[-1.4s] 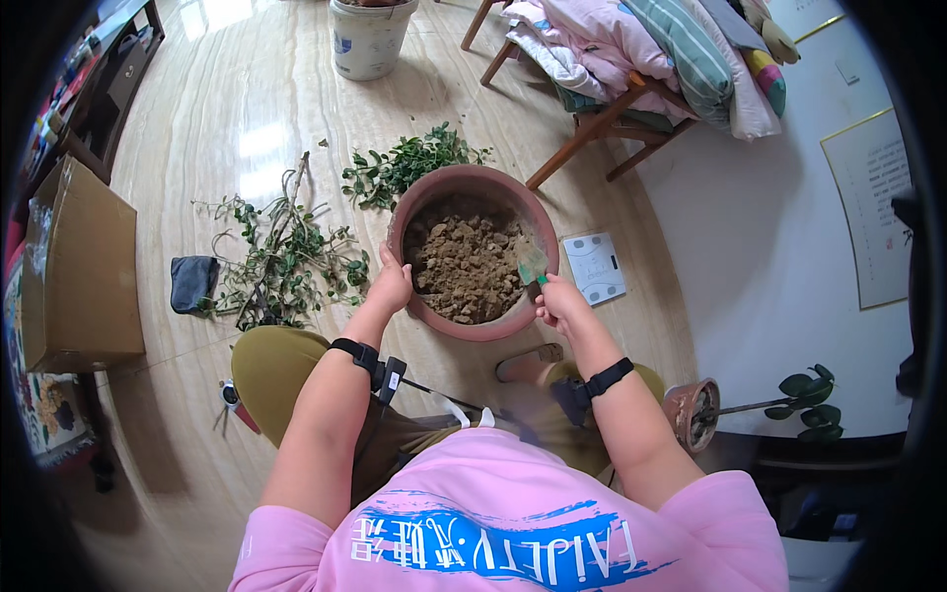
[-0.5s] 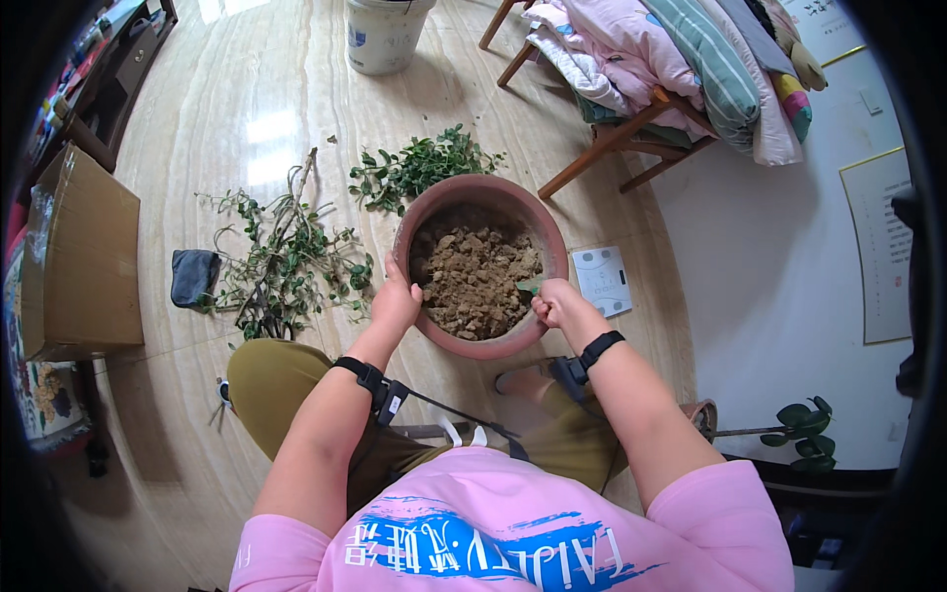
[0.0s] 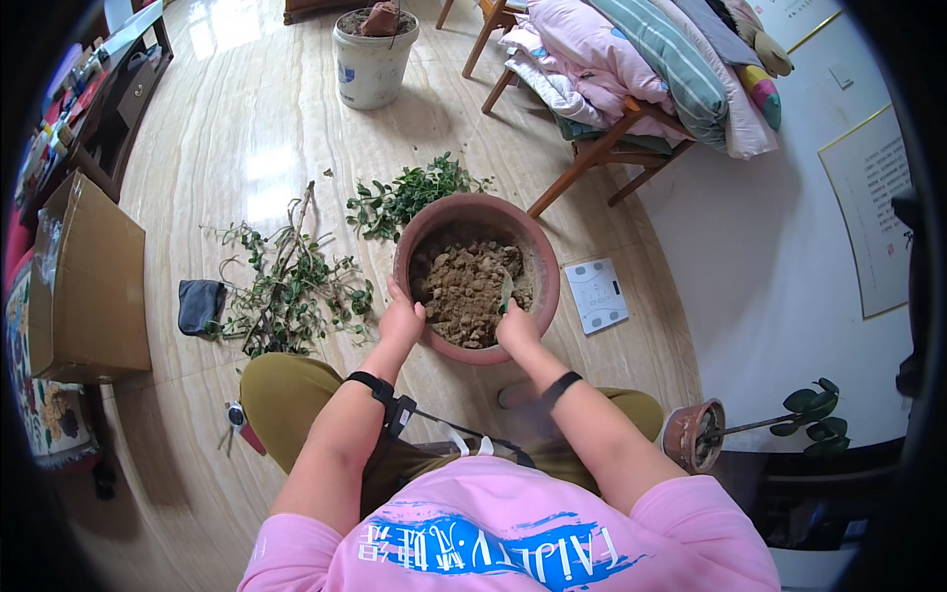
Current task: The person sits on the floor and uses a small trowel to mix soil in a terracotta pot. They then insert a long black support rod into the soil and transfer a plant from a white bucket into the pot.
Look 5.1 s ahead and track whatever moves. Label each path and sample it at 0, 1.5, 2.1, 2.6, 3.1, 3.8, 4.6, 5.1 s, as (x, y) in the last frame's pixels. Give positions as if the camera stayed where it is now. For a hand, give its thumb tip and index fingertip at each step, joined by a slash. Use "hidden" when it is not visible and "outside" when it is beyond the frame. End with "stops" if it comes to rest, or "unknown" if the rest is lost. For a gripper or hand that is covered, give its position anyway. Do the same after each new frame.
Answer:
small green trowel with wooden handle: (506, 295) (497, 253) (526, 275) (490, 255) (494, 244) (518, 255) (529, 278) (512, 309)
left hand: (420, 305)/(384, 275) (393, 298)/(372, 272) (414, 305)/(378, 276) (406, 295)/(390, 273) (424, 300)/(411, 262) (432, 312)/(411, 281) (434, 309)/(419, 282) (423, 309)/(420, 274)
right hand: (506, 320)/(513, 303) (494, 275)/(490, 273) (540, 290)/(534, 270) (516, 279)/(507, 260) (529, 256)/(516, 247) (538, 259)/(530, 255) (538, 290)/(538, 282) (522, 323)/(519, 310)

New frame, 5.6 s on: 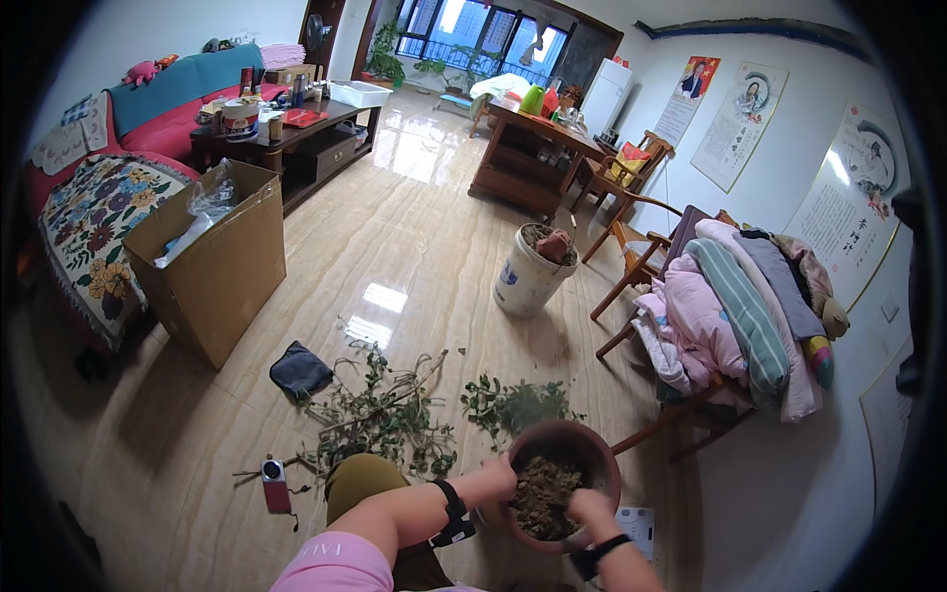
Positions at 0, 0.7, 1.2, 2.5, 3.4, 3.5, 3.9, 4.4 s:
small green trowel with wooden handle: (570, 500) (571, 517) (535, 515) (566, 474) (557, 479) (557, 480) (558, 481) (550, 487)
left hand: (506, 493)/(508, 462) (499, 496)/(506, 468) (497, 499)/(505, 467) (502, 498)/(505, 468) (386, 347)/(372, 337) (313, 374)/(298, 366) (290, 496)/(260, 484) (295, 495)/(261, 478)
right hand: (574, 513)/(577, 510) (588, 528)/(586, 518) (542, 529)/(541, 518) (584, 494)/(580, 482) (561, 501)/(569, 481) (561, 502)/(569, 480) (560, 514)/(574, 484) (560, 487)/(579, 455)

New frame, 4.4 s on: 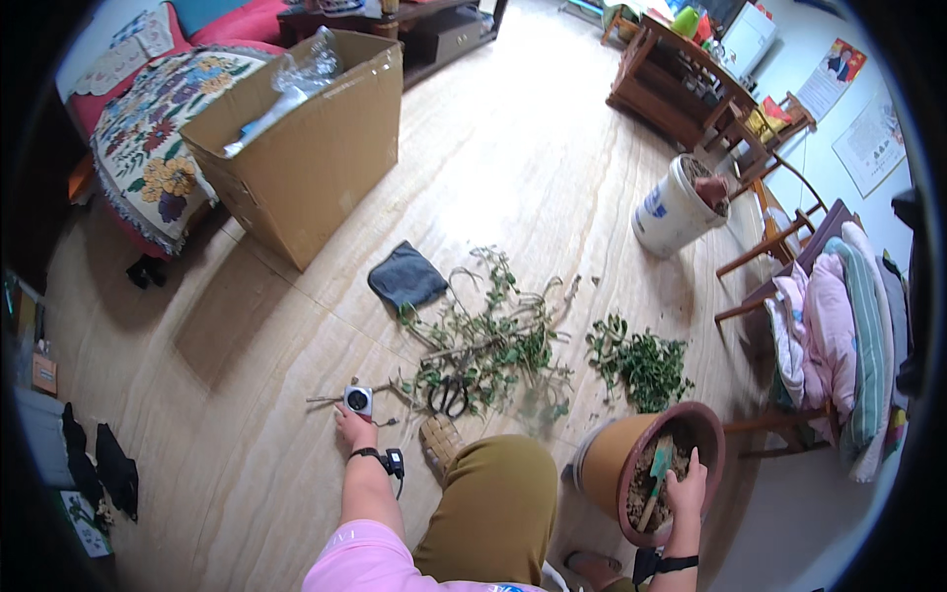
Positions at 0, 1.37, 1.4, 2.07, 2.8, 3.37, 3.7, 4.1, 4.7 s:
small green trowel with wooden handle: (657, 475) (657, 475) (657, 475) (657, 475) (675, 464) (700, 516) (696, 514) (692, 520) (687, 518)
red and silver phone with round camera: (358, 406) (336, 376) (331, 385) (362, 401) (377, 426) (391, 449) stops
left hand: (373, 426)/(337, 403) (373, 388)/(337, 361) (365, 398)/(329, 375) (367, 419)/(336, 408) (568, 250)/(537, 214) (640, 445)/(627, 423) (628, 439)/(619, 424) (610, 465)/(602, 450) (647, 442)/(627, 439)
right hand: (670, 476)/(699, 447) (739, 424)/(723, 415) (739, 434)/(724, 426) (713, 467)/(705, 465) (677, 485)/(687, 477) (712, 527)/(710, 529) (708, 522)/(704, 523) (704, 527)/(703, 518) (685, 533)/(686, 534)

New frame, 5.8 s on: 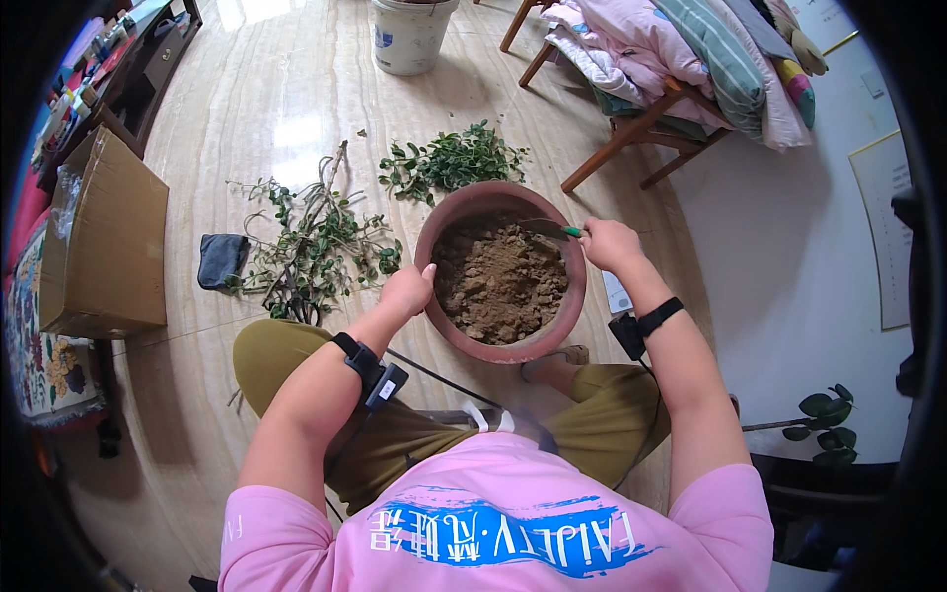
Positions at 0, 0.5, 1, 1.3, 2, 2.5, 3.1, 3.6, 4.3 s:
small green trowel with wooden handle: (558, 229) (549, 241) (542, 258) (527, 267) (525, 230) (530, 272) (523, 251) (504, 258) (494, 243)
left hand: (433, 264)/(419, 282) (433, 247)/(422, 267) (431, 228)/(424, 247) (428, 219)/(422, 227) (426, 228)/(425, 230) (429, 219)/(425, 221) stops
right hand: (586, 240)/(587, 236) (570, 252)/(572, 241) (550, 267)/(549, 262) (561, 282)/(559, 277) (542, 231)/(541, 230) (537, 294)/(538, 282) (534, 260)/(534, 258) (519, 287)/(521, 272) (510, 255)/(509, 256)

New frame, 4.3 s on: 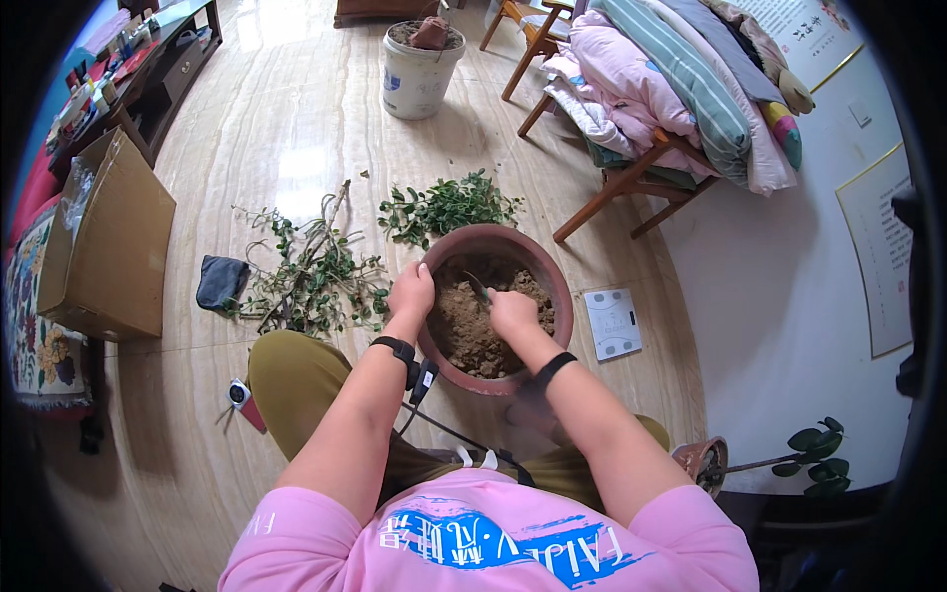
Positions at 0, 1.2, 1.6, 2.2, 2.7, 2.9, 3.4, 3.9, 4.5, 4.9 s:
small green trowel with wooden handle: (481, 290) (541, 292) (515, 292) (554, 310) (527, 326) (516, 333) (539, 318) (523, 339) (549, 321) (549, 332)
right hand: (496, 302)/(495, 303) (553, 297)/(548, 291) (527, 308)/(527, 303) (567, 321)/(564, 316) (526, 337)/(532, 327) (522, 350)/(526, 331) (545, 329)/(545, 324) (531, 360)/(534, 346) (563, 306)/(567, 303) (560, 341)/(565, 336)

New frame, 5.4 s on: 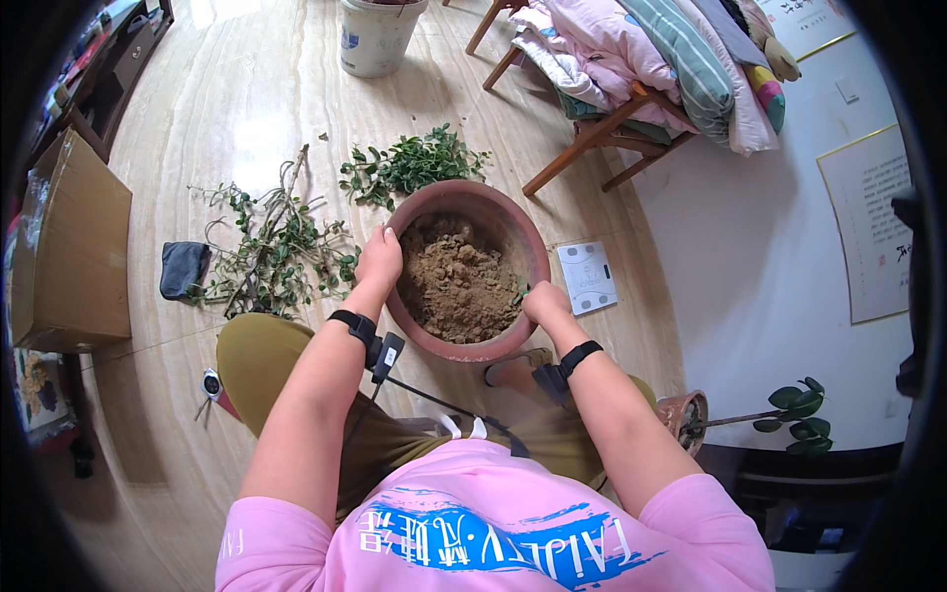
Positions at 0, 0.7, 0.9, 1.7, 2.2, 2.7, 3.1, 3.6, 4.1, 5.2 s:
small green trowel with wooden handle: (524, 295) (463, 270) (473, 267) (447, 278) (505, 274) (470, 256) (453, 256) (469, 232) (495, 247) (492, 301)
left hand: (388, 230)/(383, 229) (393, 272)/(380, 271) (398, 272)/(386, 263) (391, 273)/(383, 269) stops
right hand: (532, 299)/(536, 297) (487, 288)/(486, 285) (486, 275)/(485, 275) (466, 289)/(466, 289) (532, 286)/(526, 273) (503, 273)/(494, 261) (491, 265)/(484, 263) (509, 237)/(495, 234) (532, 255)/(518, 245) (517, 317)/(506, 299)

